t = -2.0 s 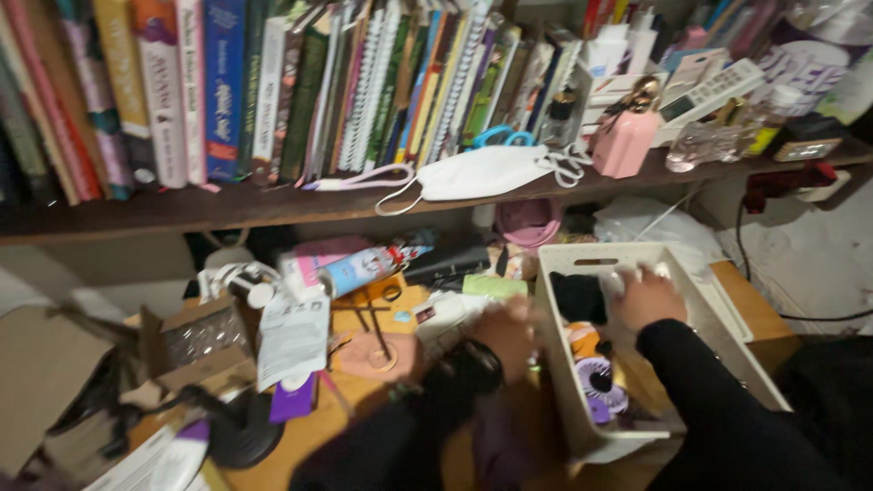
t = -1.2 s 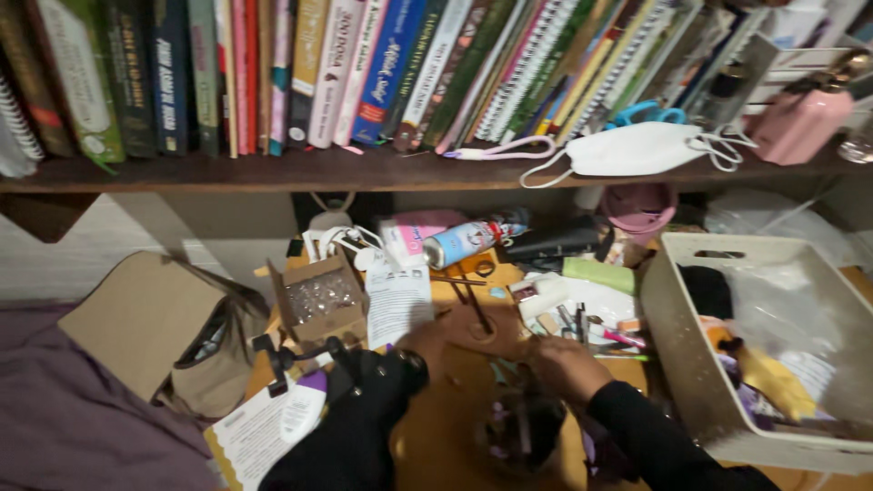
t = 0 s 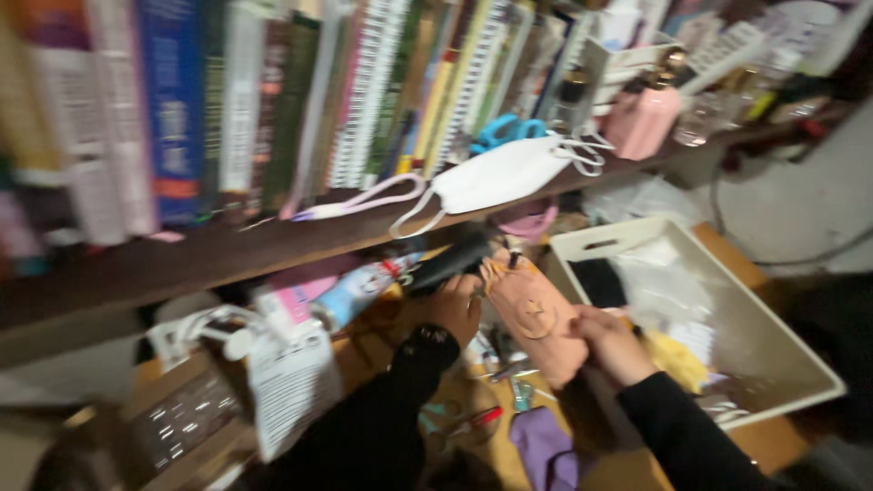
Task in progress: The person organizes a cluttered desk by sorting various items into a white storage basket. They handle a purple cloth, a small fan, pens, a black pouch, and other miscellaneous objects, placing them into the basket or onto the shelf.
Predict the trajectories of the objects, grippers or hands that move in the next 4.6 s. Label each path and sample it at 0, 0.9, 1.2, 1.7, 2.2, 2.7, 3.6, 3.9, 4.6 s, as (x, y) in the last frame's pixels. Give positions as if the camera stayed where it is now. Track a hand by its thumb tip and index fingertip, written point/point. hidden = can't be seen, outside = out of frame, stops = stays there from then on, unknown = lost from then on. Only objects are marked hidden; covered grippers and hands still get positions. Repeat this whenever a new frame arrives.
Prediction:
peach drawstring pouch: (537, 319) (713, 312) (728, 300) (624, 309) (687, 344) (684, 331) (660, 357) stops
green and black folded umbrella: (525, 289) (542, 288) (552, 249) (657, 222) (713, 239) (716, 294) (721, 327) stops
left hand: (478, 298)/(479, 285) (517, 295)/(518, 280) (555, 263)/(536, 240) (665, 250)/(634, 196) (746, 227)/(690, 191) (671, 342)/(669, 315) (627, 340)/(628, 322) (434, 368)/(445, 350) (396, 381)/(407, 355)
right hand: (573, 328)/(561, 320) (757, 356)/(759, 312) (769, 331)/(770, 292) (651, 325)/(644, 308) (735, 320)/(738, 278) (747, 340)/(774, 321) (706, 339)/(713, 290) (558, 392)/(557, 381) (487, 357)/(482, 342)

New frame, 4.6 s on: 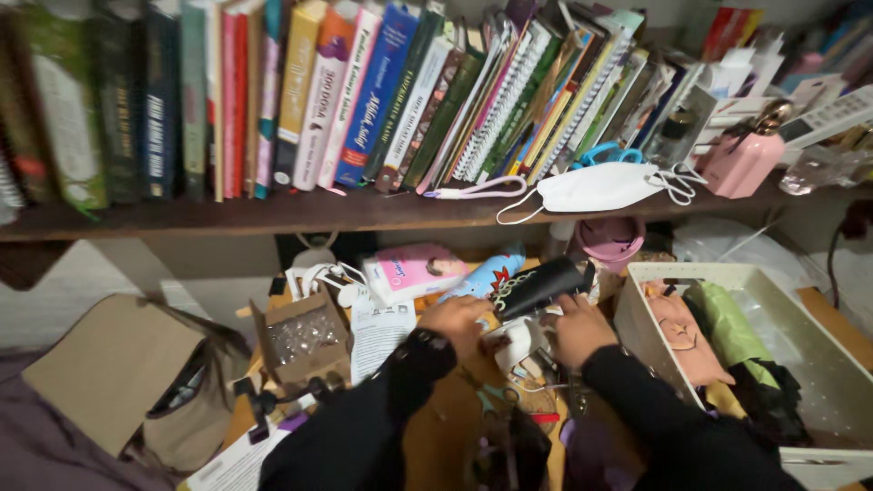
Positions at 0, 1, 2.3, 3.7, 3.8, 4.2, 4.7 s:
black patterned fabric pouch: (537, 288) (598, 292) (728, 387) (750, 385) (762, 372) (823, 351) (766, 329)
left hand: (479, 325)/(490, 309) (572, 316)/(530, 236) (715, 293)/(709, 287) (738, 336)/(767, 366) (759, 317)/(789, 346) (754, 332)/(786, 318) (770, 364)/(783, 332)
right hand: (551, 334)/(547, 323) (650, 289)/(644, 274) (837, 440)/(823, 389) (855, 399)/(821, 362) (849, 388)/(845, 332) outside (815, 324)/(800, 305)

